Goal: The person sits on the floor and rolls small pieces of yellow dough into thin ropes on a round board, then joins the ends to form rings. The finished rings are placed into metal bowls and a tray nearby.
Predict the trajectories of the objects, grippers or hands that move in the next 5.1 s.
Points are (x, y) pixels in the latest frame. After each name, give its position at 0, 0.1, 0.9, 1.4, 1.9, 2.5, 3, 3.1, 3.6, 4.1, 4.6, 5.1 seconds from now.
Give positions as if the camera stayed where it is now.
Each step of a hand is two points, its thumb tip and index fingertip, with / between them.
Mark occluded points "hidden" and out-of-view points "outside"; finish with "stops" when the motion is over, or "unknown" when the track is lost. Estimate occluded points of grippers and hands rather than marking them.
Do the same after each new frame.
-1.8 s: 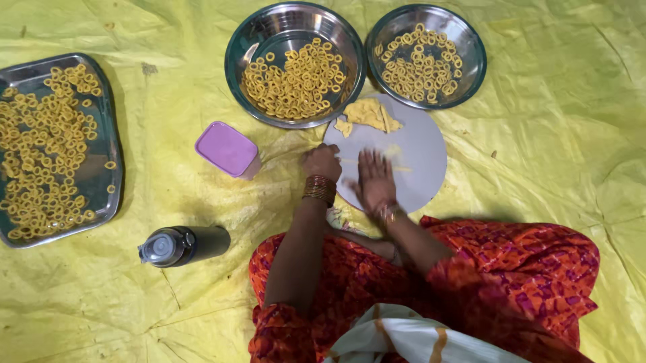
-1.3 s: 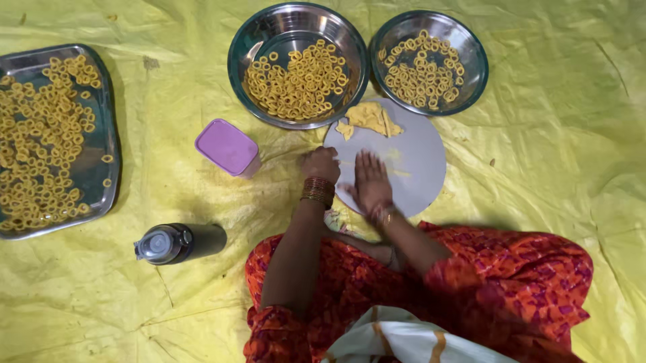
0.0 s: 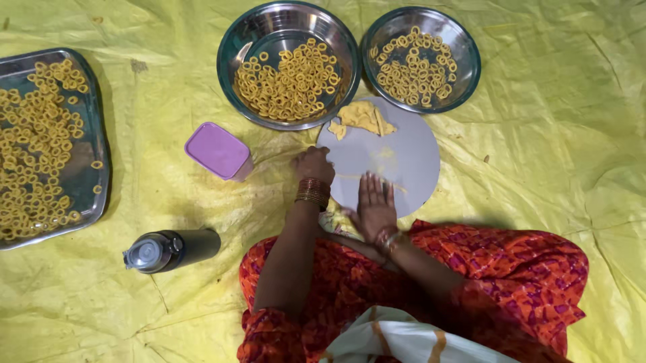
thin yellow dough rope: (360, 177) (361, 169) (366, 168) (363, 163) (362, 164) (363, 181) (360, 161) (361, 163) (359, 157) (360, 155) (359, 153) (363, 176)
right hand: (342, 206)/(364, 174) (345, 185)/(368, 155) (351, 191)/(376, 159) (348, 175)/(372, 147) (345, 178)/(371, 147) (376, 191)/(396, 163) (358, 168)/(389, 144) (356, 175)/(383, 148) (365, 163)/(389, 134) (363, 168)/(390, 142) (362, 170)/(388, 143) (393, 196)/(393, 182)

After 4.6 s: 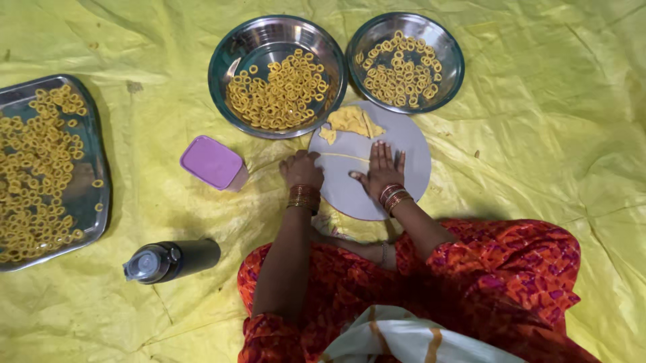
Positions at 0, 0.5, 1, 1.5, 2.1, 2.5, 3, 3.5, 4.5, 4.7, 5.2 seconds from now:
thin yellow dough rope: (349, 156) (354, 178) (348, 170) (343, 173) (346, 170) (346, 172) (347, 161) (346, 166) (337, 160) stops
left hand: (319, 170)/(318, 158) (312, 168)/(314, 166) (304, 166)/(307, 158) (306, 166)/(311, 159) (308, 165)/(313, 159) (311, 166)/(312, 159) (306, 167)/(313, 161) (301, 165)/(307, 158) (289, 160)/(291, 151) stops
right hand: (353, 172)/(377, 144) (385, 196)/(385, 182) (367, 196)/(375, 169) (351, 205)/(375, 176) (358, 192)/(380, 163) (360, 200)/(380, 173) (359, 199)/(384, 172) (360, 192)/(387, 162) (357, 185)/(376, 155) (358, 181)/(377, 155) (361, 179)/(380, 157)

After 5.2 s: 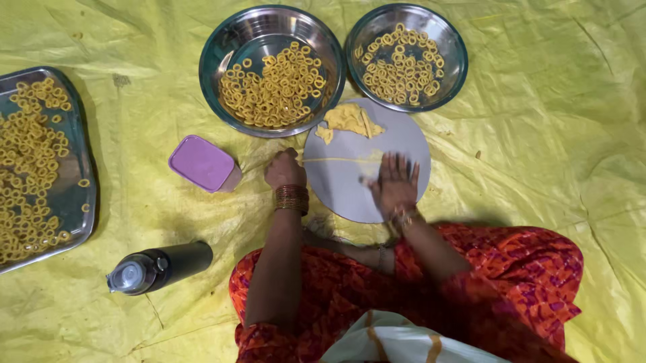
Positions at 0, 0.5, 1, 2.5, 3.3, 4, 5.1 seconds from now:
thin yellow dough rope: (340, 159) (342, 161) (344, 156) (397, 182) (376, 185) (369, 181) (376, 189)
left hand: (294, 162)/(295, 155) (293, 163)/(295, 154) (286, 159)/(285, 153) (378, 191)/(371, 181) (361, 188)/(358, 176) (357, 180)/(352, 169) (358, 190)/(356, 172)
right hand: (367, 179)/(387, 156) (373, 178)/(391, 152) (385, 189)/(411, 158) (390, 177)/(386, 173) (376, 192)/(370, 172) (372, 187)/(366, 178) (378, 188)/(373, 187)

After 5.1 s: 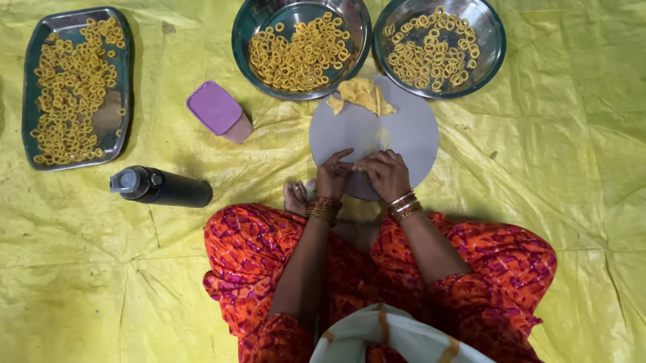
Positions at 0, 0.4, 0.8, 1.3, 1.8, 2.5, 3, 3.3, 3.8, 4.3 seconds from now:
thin yellow dough rope: (357, 165) (378, 159) (376, 158) (377, 153) (377, 153) (371, 161) (360, 169) (356, 164) (358, 166) (349, 164)
left hand: (351, 167)/(352, 149) (352, 166)/(351, 152) (355, 169)/(351, 154) (352, 175)/(352, 156) (362, 179)/(355, 161) (354, 169)/(351, 159) (346, 170)/(347, 161) (345, 166)/(345, 159) (352, 166)/(352, 156) (348, 162)/(345, 152)
right hand: (366, 168)/(361, 165) (386, 157)/(382, 145) (383, 160)/(380, 143) (364, 177)/(357, 168) (394, 146)/(384, 149) (372, 158)/(373, 155) (363, 170)/(361, 155) (364, 167)/(365, 163) (367, 166)/(363, 161) (358, 172)/(356, 167)

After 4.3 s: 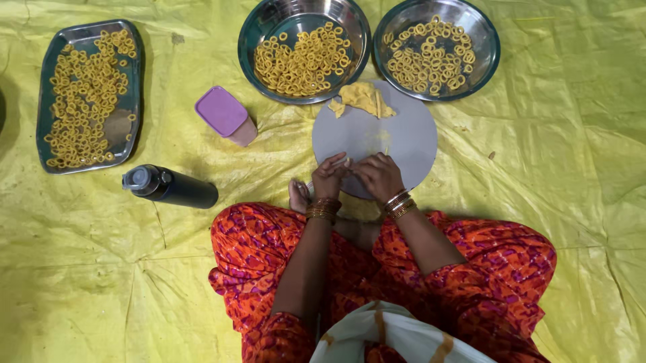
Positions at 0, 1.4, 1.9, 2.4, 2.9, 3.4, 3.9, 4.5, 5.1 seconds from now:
thin yellow dough rope: (348, 163) (374, 160) (374, 160) (361, 170) (363, 158) (356, 157) (354, 162) (379, 151) (376, 157)
left hand: (347, 163)/(344, 154) (353, 175)/(350, 153) (355, 172)/(348, 161) (347, 176)/(355, 156) (352, 171)/(352, 162) (349, 164)/(351, 154) (351, 166)/(348, 156) (354, 169)/(354, 156) (355, 171)/(350, 154)
right hand: (357, 172)/(356, 168) (366, 166)/(358, 163) (410, 133)/(404, 126) (367, 169)/(364, 166) (372, 165)/(368, 155) (368, 164)/(367, 155) (358, 164)/(362, 160) (383, 152)/(376, 142) (367, 164)/(362, 168)

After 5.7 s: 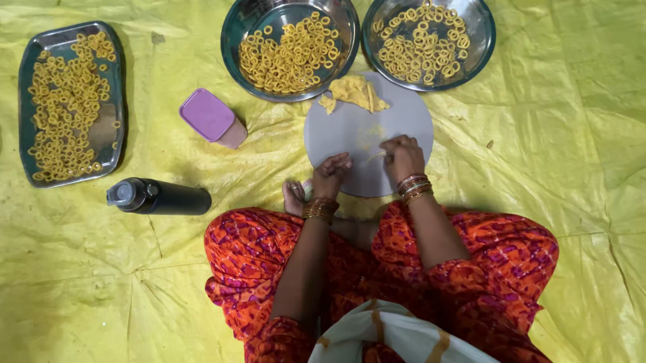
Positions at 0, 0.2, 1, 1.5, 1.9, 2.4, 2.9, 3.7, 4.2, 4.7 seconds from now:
smaller round steel bowl of dough rings: (428, 36) (428, 36) (428, 36) (428, 36) (428, 36) (428, 36) (428, 36) (428, 36) (446, 54) (488, 113)
thin yellow dough rope: (378, 155) (370, 161) (361, 160) (350, 163) (351, 163) hidden hidden hidden hidden hidden
left hand: (349, 165)/(346, 154) (352, 169)/(351, 158) (346, 166)/(349, 156) (343, 165)/(344, 154) (349, 166)/(351, 159) (346, 161)/(350, 155) (351, 166)/(349, 155) (362, 176)/(360, 141) (364, 171)/(364, 142) (360, 173)/(360, 145)
right hand: (392, 156)/(382, 148) (385, 157)/(379, 155) (370, 158)/(367, 159) (359, 169)/(356, 165) (356, 165)/(355, 159) (383, 156)/(371, 145) (381, 151)/(371, 142) (416, 99)/(409, 93) (463, 108)/(457, 100) (464, 182)/(462, 170)

